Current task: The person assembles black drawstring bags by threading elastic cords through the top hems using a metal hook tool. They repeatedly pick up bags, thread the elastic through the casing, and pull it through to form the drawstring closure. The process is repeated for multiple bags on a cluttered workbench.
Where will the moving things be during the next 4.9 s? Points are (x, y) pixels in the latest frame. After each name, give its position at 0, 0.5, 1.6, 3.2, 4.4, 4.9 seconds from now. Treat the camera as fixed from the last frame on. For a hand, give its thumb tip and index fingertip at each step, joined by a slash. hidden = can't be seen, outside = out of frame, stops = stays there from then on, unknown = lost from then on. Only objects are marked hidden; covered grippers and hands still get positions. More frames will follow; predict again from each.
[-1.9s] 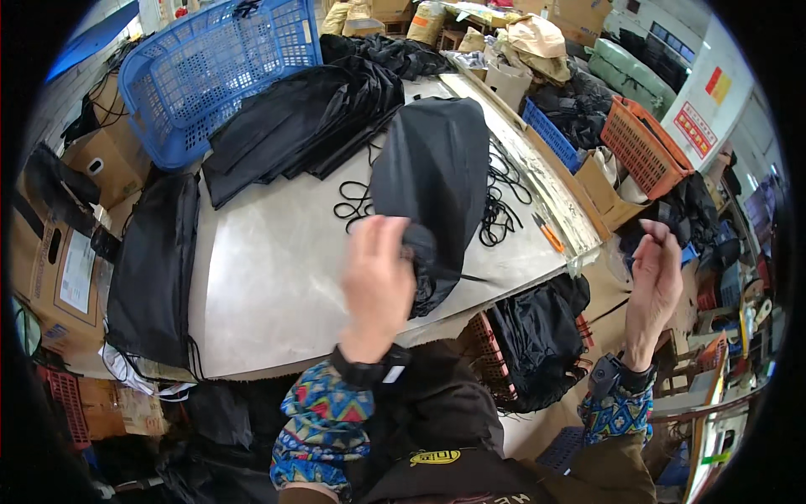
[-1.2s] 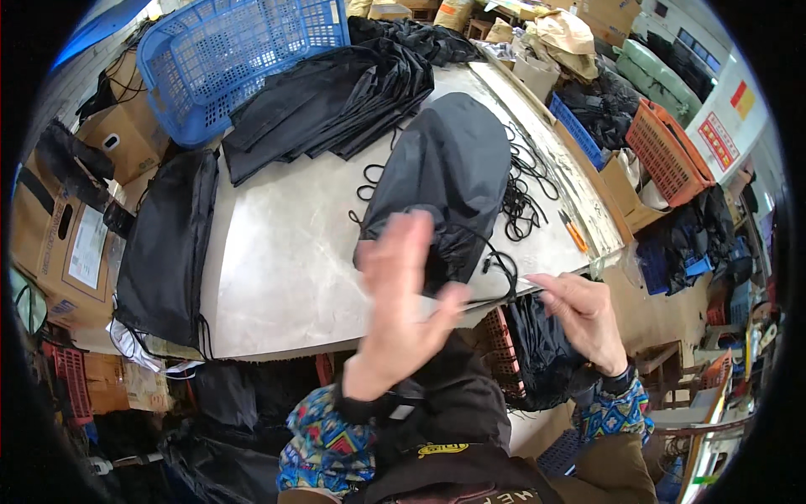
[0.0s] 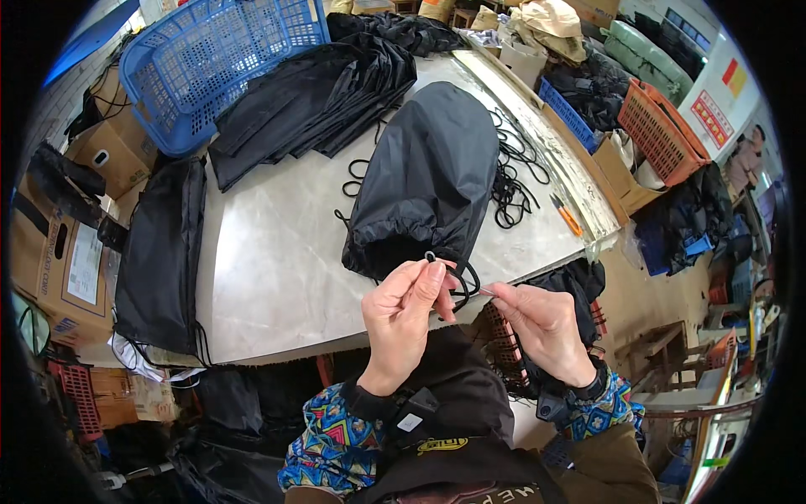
black drawstring bag: (426, 179) (426, 179) (426, 179) (429, 173) (331, 179) (307, 195)
metal hook tool: (489, 295) (524, 262) (455, 294) (461, 223) (491, 252) (490, 262)
black elastic cord: (463, 280) (480, 267) (486, 327) (366, 302) (213, 291) (213, 291)
left hand: (434, 266)/(453, 269) (463, 315)/(460, 319) (486, 377)/(493, 357) (353, 232)/(353, 203) (328, 262)/(321, 235) (450, 254)/(461, 243)
right hand: (500, 307)/(488, 286) (529, 280)/(513, 273) (481, 317)/(469, 291) (478, 253)/(482, 210) (501, 242)/(500, 232) (485, 276)/(484, 243)

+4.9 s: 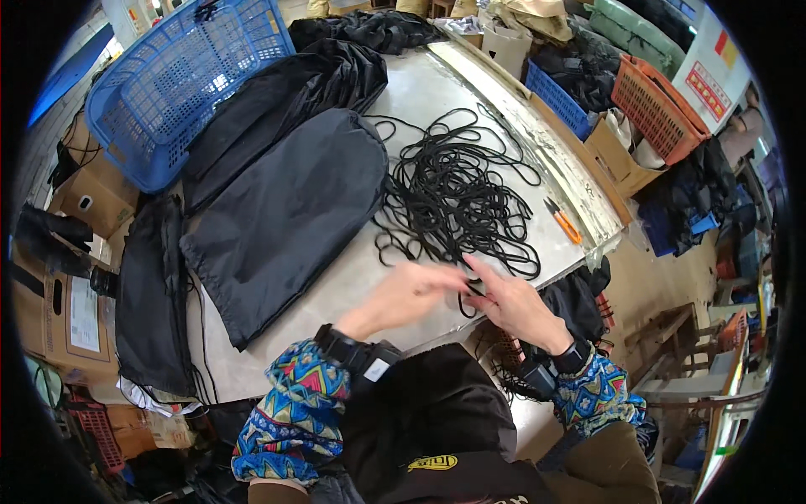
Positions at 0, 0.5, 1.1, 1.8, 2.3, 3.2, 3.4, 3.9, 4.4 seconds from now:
black drawstring bag: (287, 220) (287, 220) (287, 220) (287, 220) (287, 220) (287, 220) (287, 220) (287, 220) (318, 219)
metal hook tool: (479, 285) (504, 245) (555, 225) (512, 286) (423, 359) (415, 381) (418, 384) (464, 372) (426, 343)
black elastic cord: (466, 283) (442, 290) (424, 301) (367, 339) (382, 320) (403, 330) (405, 332) (416, 344) (402, 328)
left hand: (434, 282)/(445, 267) (446, 354)/(441, 344) (338, 360)/(343, 356) (232, 380)/(248, 368) (358, 368)/(373, 361) (374, 377)/(379, 360) (375, 379)/(382, 363) (432, 360)/(429, 351) (312, 325)/(317, 329)
right hand: (475, 300)/(471, 265) (511, 247)/(515, 243) (524, 225)/(515, 230) (501, 289)/(500, 293) (443, 372)/(427, 357) (442, 391)/(418, 376) (445, 392)/(421, 379) (471, 402)/(461, 400) (413, 354)/(415, 342)

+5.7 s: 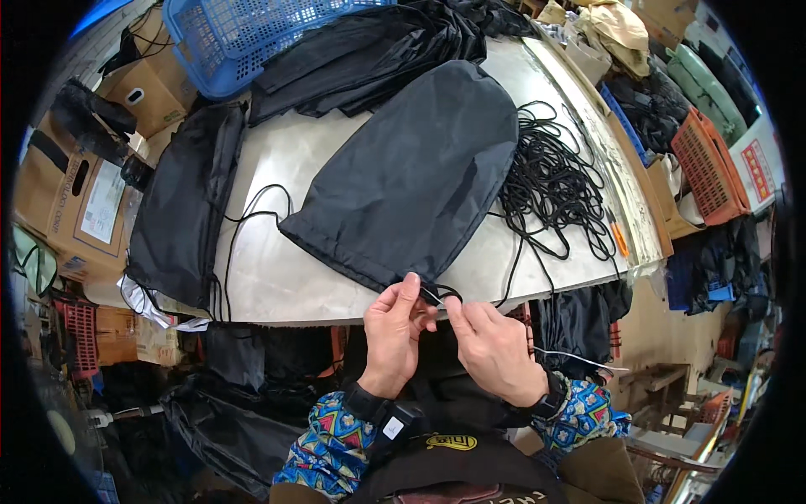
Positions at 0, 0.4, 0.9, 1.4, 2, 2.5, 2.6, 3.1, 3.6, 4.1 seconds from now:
black drawstring bag: (409, 179) (402, 179) (401, 175) (369, 159) (443, 165) (488, 134) (507, 148) (417, 162) (413, 178) (409, 181)
metal hook tool: (472, 321) (480, 323) (455, 307) (459, 282) (361, 172) (683, 130) (679, 175) (696, 340) (460, 272) (449, 281)
black elastic cord: (249, 212) (249, 212) (249, 212) (249, 212) (249, 212) (347, 195) (370, 198) (374, 264) (313, 257) (313, 257)
black elastic cord: (451, 291) (448, 295) (435, 287) (467, 285) (300, 119) (660, 132) (664, 177) (577, 317) (454, 305) (438, 306)
left hand: (412, 277)/(418, 288) (402, 278)/(404, 283) (397, 270)/(396, 280) (337, 226)/(345, 244) (471, 256)/(476, 270) (423, 250)/(425, 232) (427, 263)/(435, 246) (318, 226)/(311, 228) (416, 342)/(413, 334) (408, 300)/(407, 298)
right hand: (466, 332)/(455, 298) (473, 334)/(462, 301) (466, 321)/(459, 291) (530, 324)/(526, 310) (493, 287)/(491, 285) (695, 207)/(691, 146) (691, 224)/(685, 178) (719, 322)/(717, 314) (459, 281)/(445, 289) (443, 288)/(425, 287)

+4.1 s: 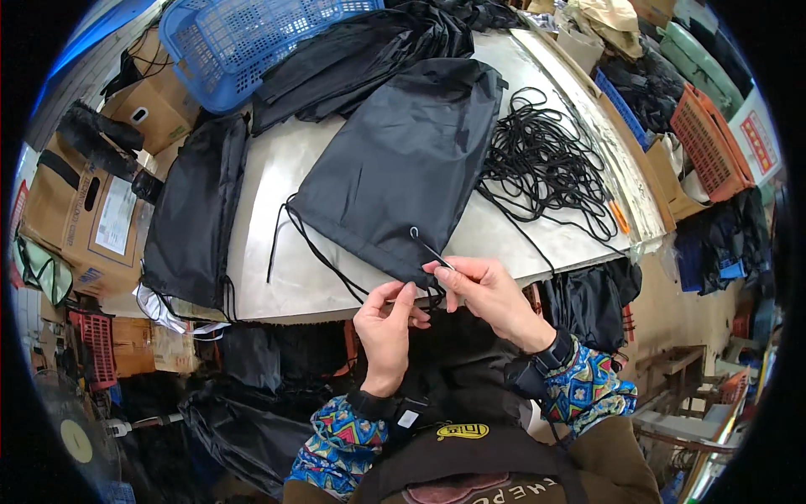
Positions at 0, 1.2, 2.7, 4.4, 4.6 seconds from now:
black drawstring bag: (403, 174) (402, 170) (459, 164) (401, 142) (431, 141)
metal hook tool: (447, 265) (477, 309) (355, 130) hidden hidden
black elastic cord: (438, 290) (439, 292) (337, 111) hidden (606, 255)
left hand: (410, 286)/(409, 285) (403, 275)/(406, 281) (472, 252)/(473, 262) (370, 228)/(365, 211) (362, 204)/(399, 189)
right hand: (441, 271)/(425, 273) (473, 316)/(459, 294) (496, 295)/(496, 296) unknown

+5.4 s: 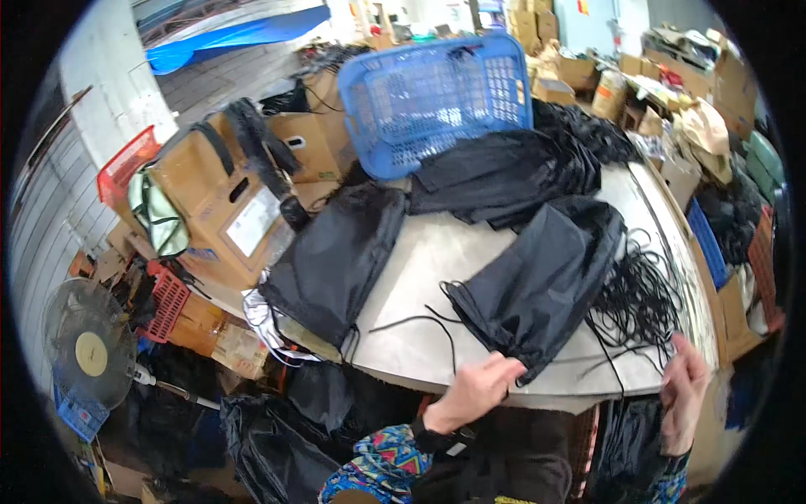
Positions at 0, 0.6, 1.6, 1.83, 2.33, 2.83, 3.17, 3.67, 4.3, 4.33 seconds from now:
black drawstring bag: (544, 287) (551, 292) (552, 293) (552, 293) (552, 293) (544, 292) (536, 294) (528, 306) (330, 252) (331, 259)
metal hook tool: (674, 353) (706, 319) (584, 367) (552, 388) (546, 403) (566, 373) (586, 363) (591, 366) (569, 391) (568, 389)
black elastic cord: (604, 357) (645, 335) (528, 392) (534, 388) (526, 392) (511, 396) (509, 395) (406, 348) stops
left hand: (517, 372)/(519, 365) (516, 373)/(515, 369) (525, 368)/(525, 340) (540, 361)/(543, 365) (525, 370)/(531, 375) (455, 324)/(464, 314) (450, 327)/(441, 322) (424, 330)/(421, 326) (297, 241)/(283, 222) (308, 247)/(296, 227)
right hand: (672, 358)/(674, 337) (712, 325)/(708, 314) (586, 374)/(578, 371) (557, 393)/(549, 385) (553, 408)/(548, 395) (572, 376)/(575, 361) (580, 372)/(583, 359) (594, 378)/(592, 363) (568, 392)/(569, 378) (567, 391)/(567, 377)

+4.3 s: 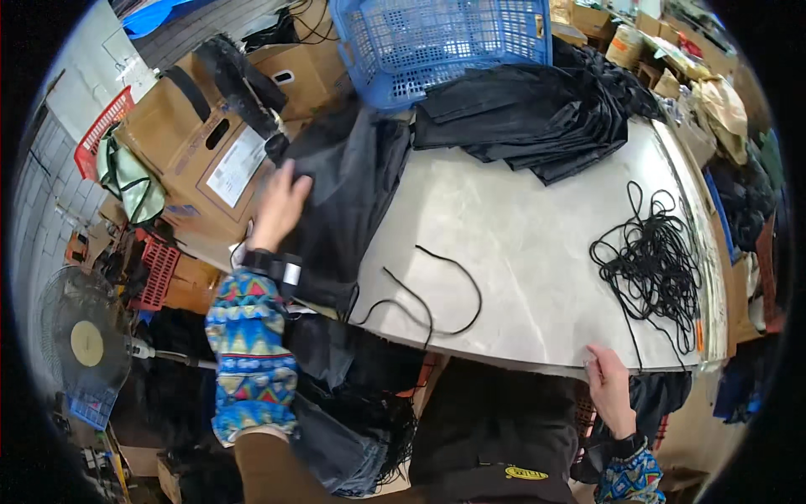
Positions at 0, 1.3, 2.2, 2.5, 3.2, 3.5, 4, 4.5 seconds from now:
metal hook tool: (589, 360) (653, 309) (635, 394) (593, 389) (563, 385) (560, 387) (560, 396) (669, 347)
black elastic cord: hidden (558, 320) (546, 349) (537, 362) (547, 368) (537, 364) (533, 357) (674, 337)
left hand: (298, 189)/(284, 167) (354, 311)/(373, 307) (461, 310)/(488, 296) (498, 330)/(511, 332) (533, 361)/(538, 358) (531, 366)/(534, 361) (540, 330)/(543, 333) (549, 193)/(551, 184)
right hand: (588, 363)/(590, 348) (651, 317)/(650, 308) (613, 396)/(609, 402) (593, 405)/(586, 396) (570, 401)/(562, 389) (568, 401)/(561, 389) (569, 413)/(565, 401) (675, 355)/(662, 364)

